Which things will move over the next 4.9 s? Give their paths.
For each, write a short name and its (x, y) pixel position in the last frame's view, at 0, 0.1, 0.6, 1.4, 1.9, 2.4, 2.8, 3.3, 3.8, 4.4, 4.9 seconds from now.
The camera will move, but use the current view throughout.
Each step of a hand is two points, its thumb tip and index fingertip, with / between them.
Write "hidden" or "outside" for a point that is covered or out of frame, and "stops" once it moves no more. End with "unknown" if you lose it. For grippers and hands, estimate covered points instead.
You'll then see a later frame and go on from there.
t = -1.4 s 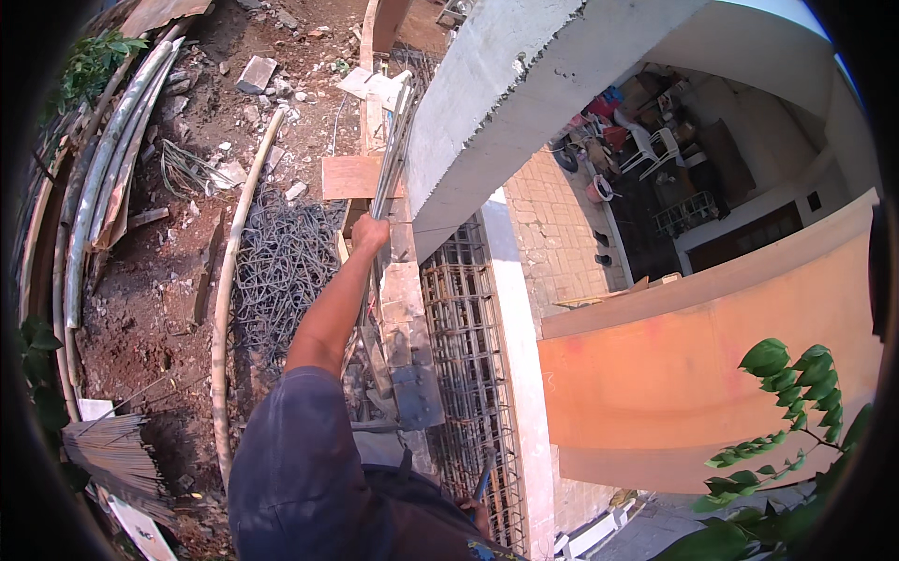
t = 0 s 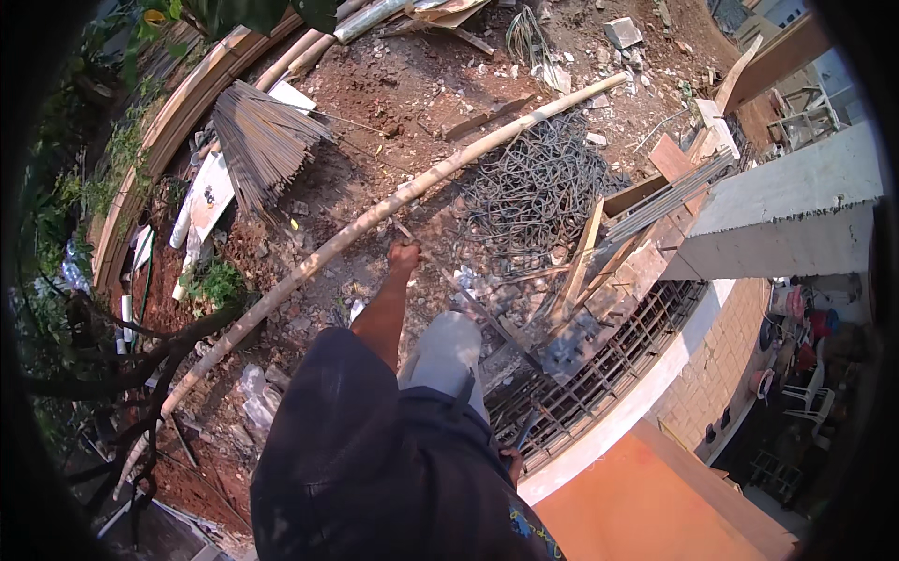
blue-handled rebar bending tool: (520, 433) (521, 431) (494, 437) (459, 383) (466, 349) (464, 357) (400, 277) (285, 214) (312, 232) (450, 334) (553, 400)
bundle of straight steel rods: hidden hidden hidden (245, 181) (222, 188) (219, 172) (239, 202) (253, 218) (265, 222) (376, 270) (519, 301)
left hand: (421, 238)/(417, 241) (345, 305)/(346, 309) (282, 275)/(276, 283) (251, 202)/(255, 211) (237, 201)/(240, 214) (236, 176)/(241, 183) (282, 215)/(286, 223) (313, 247)/(313, 248) (271, 235)/(295, 232) (398, 288)/(400, 299) (536, 401)/(526, 408)

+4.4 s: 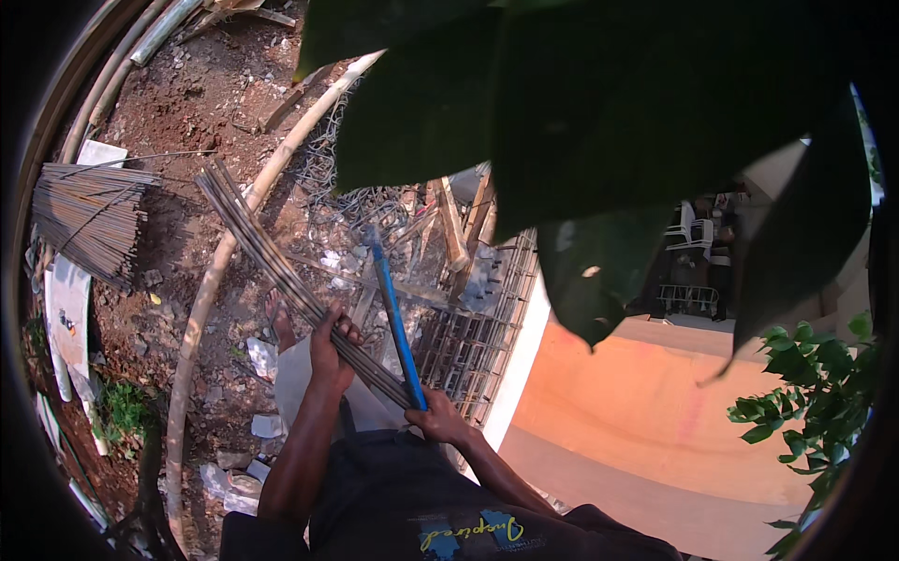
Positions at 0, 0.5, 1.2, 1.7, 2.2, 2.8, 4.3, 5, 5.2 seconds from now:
blue-handled rebar bending tool: (395, 323) (510, 334) (560, 343) (515, 385) (486, 390) (467, 376) (462, 375) (455, 421) (457, 424)
bundle of straight steel rods: (302, 297) (460, 266) (525, 131) (526, 110) (522, 118) (516, 129) stops
single steel rod: hidden hidden hidden hidden hidden hidden (542, 217) (458, 310) (457, 318)
left hand: (332, 304)/(339, 314) (509, 342)/(502, 351) (534, 141)/(519, 137) (536, 121)/(522, 106) (524, 135)/(532, 108) (508, 152)/(509, 112) (529, 253)/(531, 262) (446, 360)/(445, 359) (444, 369)/(444, 368)
right hand: (410, 414)/(412, 401) (491, 404)/(490, 388) (512, 401)/(527, 376) (477, 425)/(480, 415) (458, 429)/(458, 419) (447, 419)/(447, 407) (455, 417)/(452, 411) (452, 458)/(451, 455) (454, 457)/(451, 454)

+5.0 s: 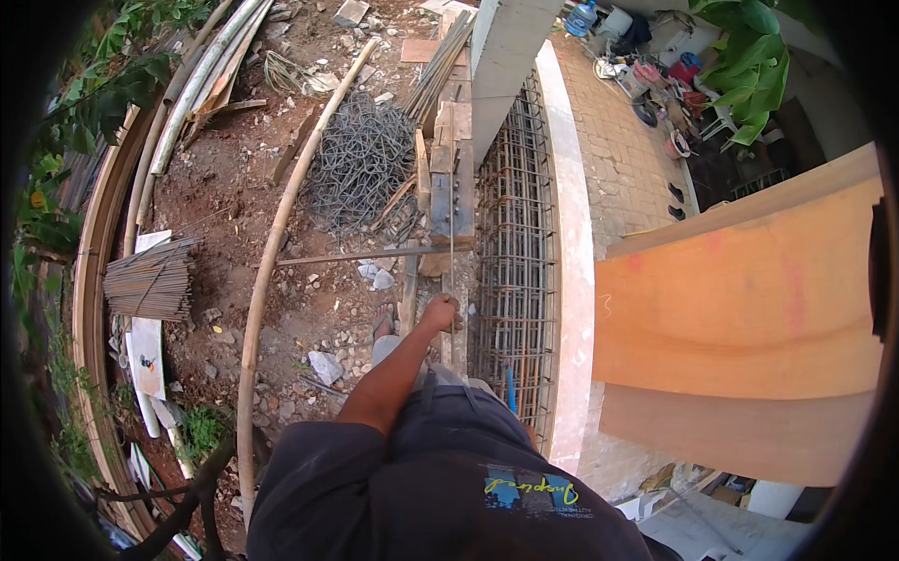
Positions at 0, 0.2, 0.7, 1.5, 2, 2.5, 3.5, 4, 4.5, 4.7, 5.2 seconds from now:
blue-handled rebar bending tool: (510, 386) (510, 387) (508, 342) (503, 255) (496, 259) (506, 267) (457, 296) (417, 299) (409, 293) (429, 307) (540, 282)
single steel rod: (452, 252) (453, 259) (453, 239) (451, 237) (449, 217) (450, 225) (449, 225) (450, 236) (455, 223) (455, 216) (448, 119)
left hand: (457, 305)/(459, 307) (456, 315)/(459, 316) (455, 297)/(457, 306) (454, 297)/(454, 310) (450, 300)/(450, 313) (442, 312)/(444, 338) (379, 285)/(366, 298) (357, 249)/(346, 251) (378, 231)/(365, 228) (389, 228)/(376, 223) (349, 154)/(338, 164)
right hand: (512, 428)/(514, 426) (512, 425)/(512, 424) (511, 398)/(513, 392) (536, 277)/(552, 287) (529, 281)/(546, 294) (526, 284)/(544, 300) (456, 334)/(465, 352) (390, 333)/(392, 348) (379, 319)/(377, 333) (413, 345)/(415, 357) (502, 324)/(502, 339)

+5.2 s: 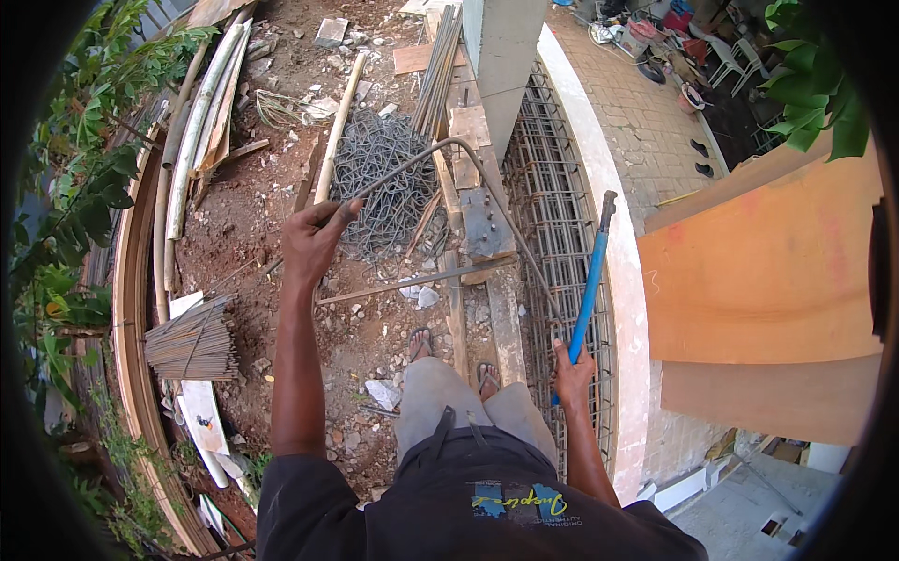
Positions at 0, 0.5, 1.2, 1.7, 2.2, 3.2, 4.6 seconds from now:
blue-handled rebar bending tool: (590, 292) (564, 361) (538, 299) (543, 269) (545, 275) (506, 308) (475, 323)
single steel rod: (461, 142) (487, 205) (485, 219) stops
left hand: (360, 208)/(352, 218) (421, 218)/(405, 229) (425, 213)/(407, 215) (423, 213)/(399, 215) (493, 316)/(502, 335) (437, 300)/(425, 325) (416, 285)/(403, 297)
right hand: (558, 343)/(560, 358) (546, 397)/(549, 406) (570, 326)/(581, 342) (577, 285)/(597, 295) (570, 294)/(593, 310) (516, 350)/(526, 364) (467, 358)/(462, 381)

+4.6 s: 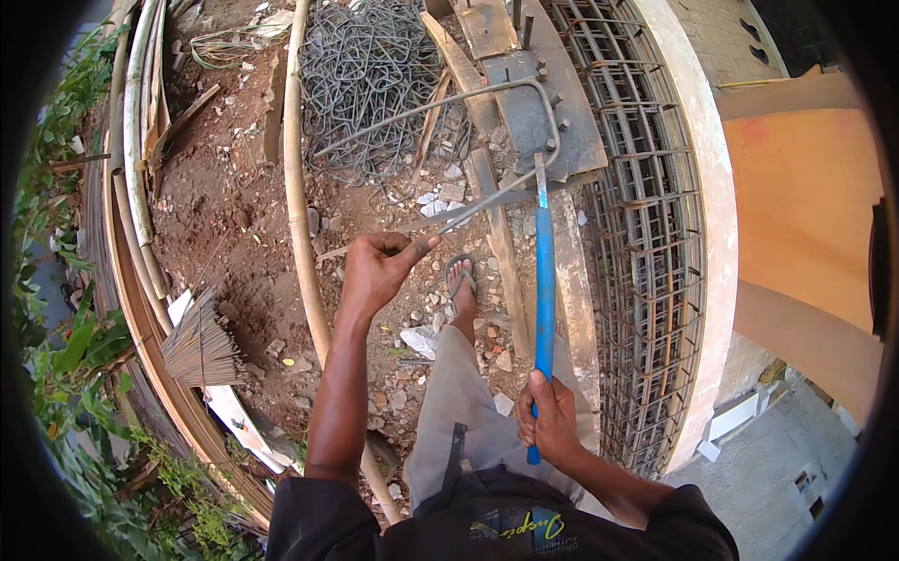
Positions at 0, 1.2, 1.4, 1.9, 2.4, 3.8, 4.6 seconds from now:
blue-handled rebar bending tool: (544, 302) (528, 309) (601, 307) (644, 392) (612, 387) (582, 311) (494, 291)
left hand: (432, 243)/(414, 262) (468, 201)/(465, 181) (446, 198)/(443, 191) (475, 163)/(476, 175) (476, 161)/(494, 182) (463, 195)/(438, 130) (417, 178)/(420, 101)
right hand: (536, 372)/(529, 404) (507, 380)/(504, 395) (559, 402)/(554, 418) (610, 424)/(593, 447) (580, 425)/(567, 450) (585, 362)/(579, 391) (452, 344)/(458, 382)

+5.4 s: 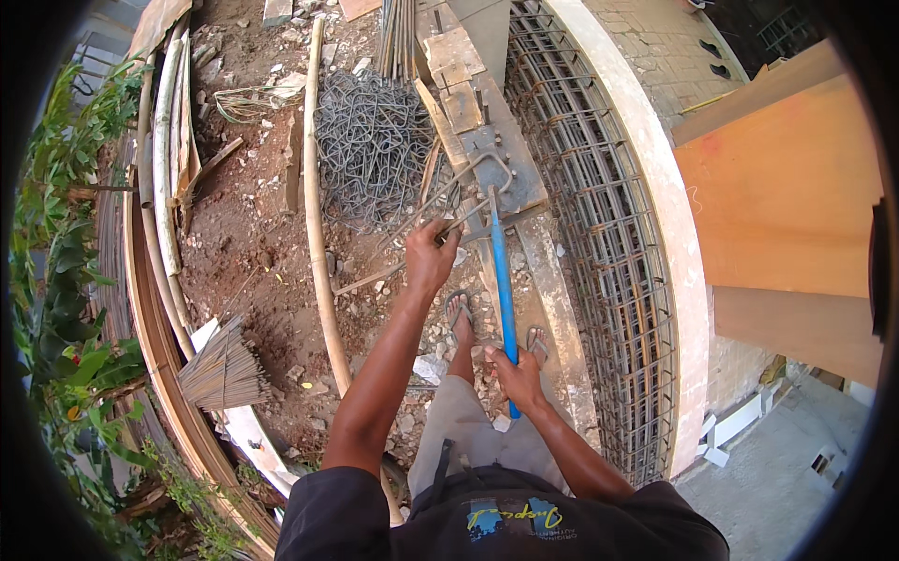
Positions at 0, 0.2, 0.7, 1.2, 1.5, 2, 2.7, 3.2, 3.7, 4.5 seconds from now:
blue-handled rebar bending tool: (504, 295) (543, 284) (579, 303) (573, 281) (578, 253) (583, 217) (582, 224) (583, 229) (563, 263) (540, 278)
single steel rod: (499, 161) (471, 148) (449, 108) (458, 97) (456, 101) (461, 100) (461, 101) (460, 94) (463, 96) (461, 122)
left hand: (456, 228)/(452, 222) (454, 229)/(457, 235) (441, 190)/(463, 193) (448, 149)/(458, 154) (434, 98)/(430, 115) (440, 96)/(436, 116) (437, 97)/(435, 115) (434, 95)/(433, 109) (439, 95)/(433, 111) (426, 97)/(418, 114)
right hand: (490, 349)/(491, 363) (536, 349)/(546, 366) (549, 361)/(557, 378) (562, 339)/(569, 350) (613, 293)/(628, 305) (629, 227)/(652, 235) (627, 241)/(650, 250) (625, 251)/(653, 264) (596, 308)/(616, 322) (582, 338)/(605, 347)

